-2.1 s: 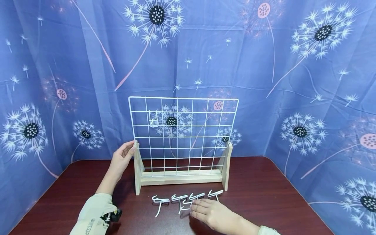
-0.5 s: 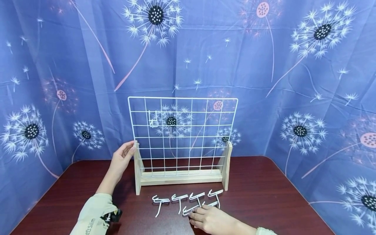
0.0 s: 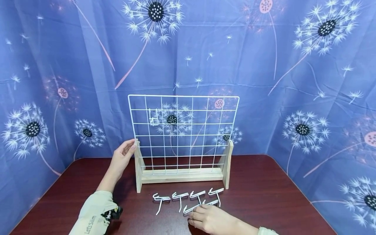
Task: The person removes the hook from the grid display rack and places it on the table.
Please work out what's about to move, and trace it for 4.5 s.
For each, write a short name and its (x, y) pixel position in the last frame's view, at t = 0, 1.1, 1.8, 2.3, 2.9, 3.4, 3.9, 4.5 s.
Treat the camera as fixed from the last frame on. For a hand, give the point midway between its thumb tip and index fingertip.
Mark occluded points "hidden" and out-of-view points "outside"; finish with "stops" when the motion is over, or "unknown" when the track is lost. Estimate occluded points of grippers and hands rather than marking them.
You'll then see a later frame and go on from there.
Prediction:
right hand: (194, 223) (174, 174) (166, 153) (162, 137) (156, 125) (152, 121) stops

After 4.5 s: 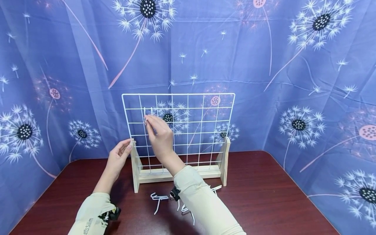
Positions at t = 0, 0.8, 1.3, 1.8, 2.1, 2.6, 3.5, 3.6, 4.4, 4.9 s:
white metal display hook: (147, 117) (149, 114) (155, 118) (157, 126) (160, 133) (164, 141) (171, 157) (170, 160) (166, 181) (167, 192)
right hand: (147, 119) (149, 118) (156, 123) (160, 132) (163, 138) (169, 147) (174, 166) (174, 169) (173, 193) (173, 204)

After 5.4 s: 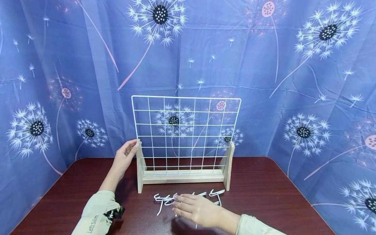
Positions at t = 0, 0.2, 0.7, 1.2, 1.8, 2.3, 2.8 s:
white metal display hook: (172, 201) (171, 202) (169, 209) (169, 211) (168, 212) stops
right hand: (179, 212) (179, 214) (176, 220) (175, 221) (175, 223) (174, 226) (175, 227)

